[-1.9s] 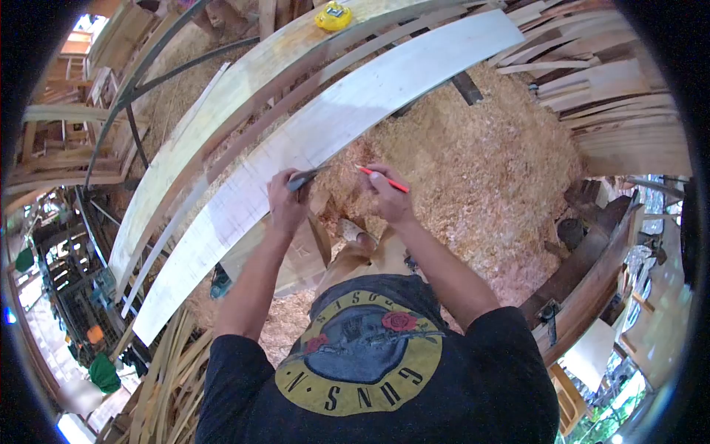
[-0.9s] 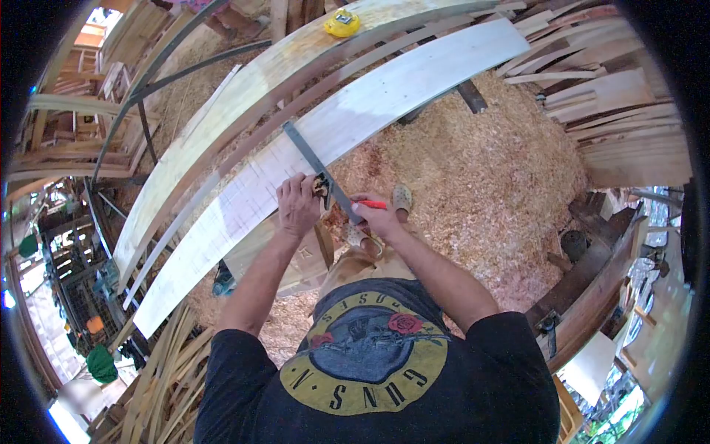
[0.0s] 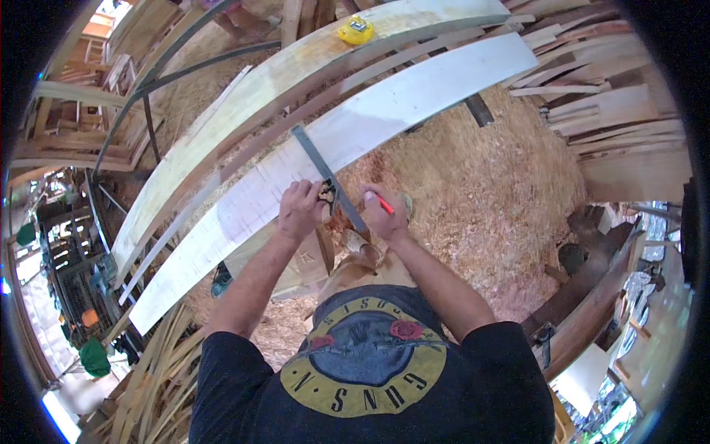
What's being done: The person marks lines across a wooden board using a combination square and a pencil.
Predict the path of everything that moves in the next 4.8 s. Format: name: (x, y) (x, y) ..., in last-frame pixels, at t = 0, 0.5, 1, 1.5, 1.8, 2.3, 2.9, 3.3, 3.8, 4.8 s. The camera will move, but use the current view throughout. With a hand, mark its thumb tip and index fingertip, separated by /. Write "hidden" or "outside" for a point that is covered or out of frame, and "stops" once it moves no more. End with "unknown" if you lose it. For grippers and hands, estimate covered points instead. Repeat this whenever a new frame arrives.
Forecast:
metal combination square: (330, 180) (328, 176) (327, 176) (328, 177) (327, 176) (327, 175) (329, 175) (330, 180) (341, 173) (342, 169)
red pencil: (382, 202) (330, 141) (325, 146) (354, 182) (354, 187) (318, 138) (344, 173) (405, 211) (412, 208) (407, 201)
left hand: (321, 204)/(321, 183) (318, 204)/(320, 180) (317, 204)/(319, 180) (319, 204)/(319, 183) (319, 204)/(319, 182) (318, 204)/(318, 183) (319, 204)/(319, 182) (321, 204)/(320, 183) (331, 199)/(332, 177) (336, 195)/(333, 174)
right hand: (367, 196)/(362, 188) (322, 142)/(319, 130) (315, 148)/(310, 136) (347, 183)/(342, 170) (346, 188)/(341, 175) (310, 140)/(307, 133) (334, 174)/(328, 164) (395, 210)/(393, 202) (404, 209)/(402, 201) (399, 202)/(398, 195)

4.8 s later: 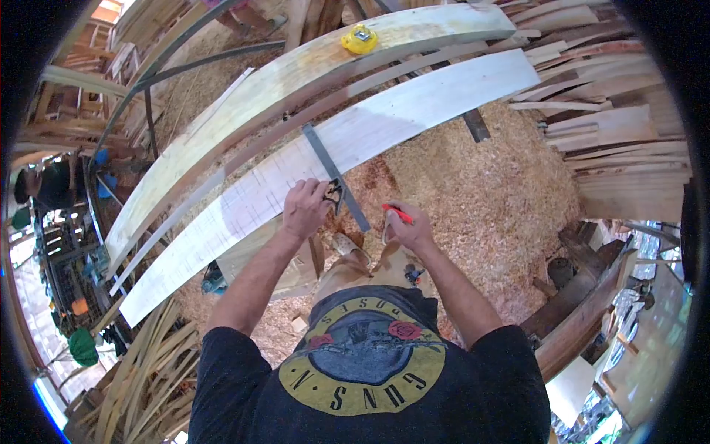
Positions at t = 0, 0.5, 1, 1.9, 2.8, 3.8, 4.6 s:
metal combination square: (336, 179) (335, 178) (334, 177) (335, 177) (335, 178) (273, 178) (322, 183)
red pencil: (398, 213) (360, 156) (331, 136) (364, 189) (337, 154) (415, 218) (414, 228)
left hand: (329, 204)/(328, 184) (324, 205)/(327, 184) (327, 206)/(326, 183) (325, 205)/(327, 184) (325, 204)/(327, 183) (279, 185)/(274, 164) (326, 188)/(323, 181)
right hand: (391, 214)/(389, 207) (352, 158)/(349, 146) (324, 138)/(319, 127) (356, 190)/(352, 176) (327, 150)/(322, 141) (406, 218)/(403, 212) (404, 228)/(404, 222)

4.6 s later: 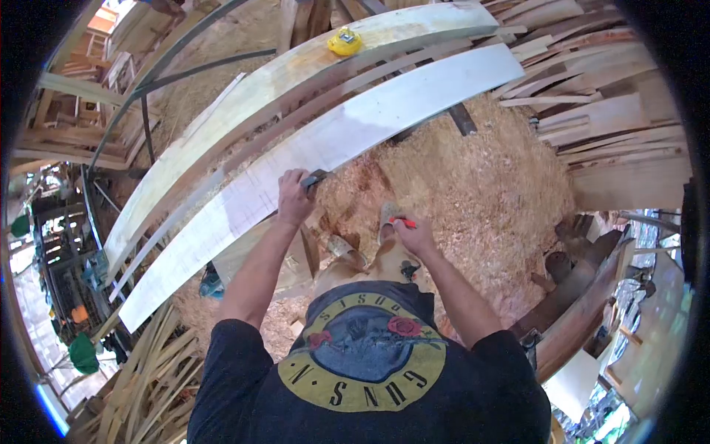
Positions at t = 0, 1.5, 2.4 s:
red pencil: (405, 222) (367, 195) (364, 185)
right hand: (395, 221)/(395, 216) (359, 195)/(359, 186) (357, 184)/(347, 177)

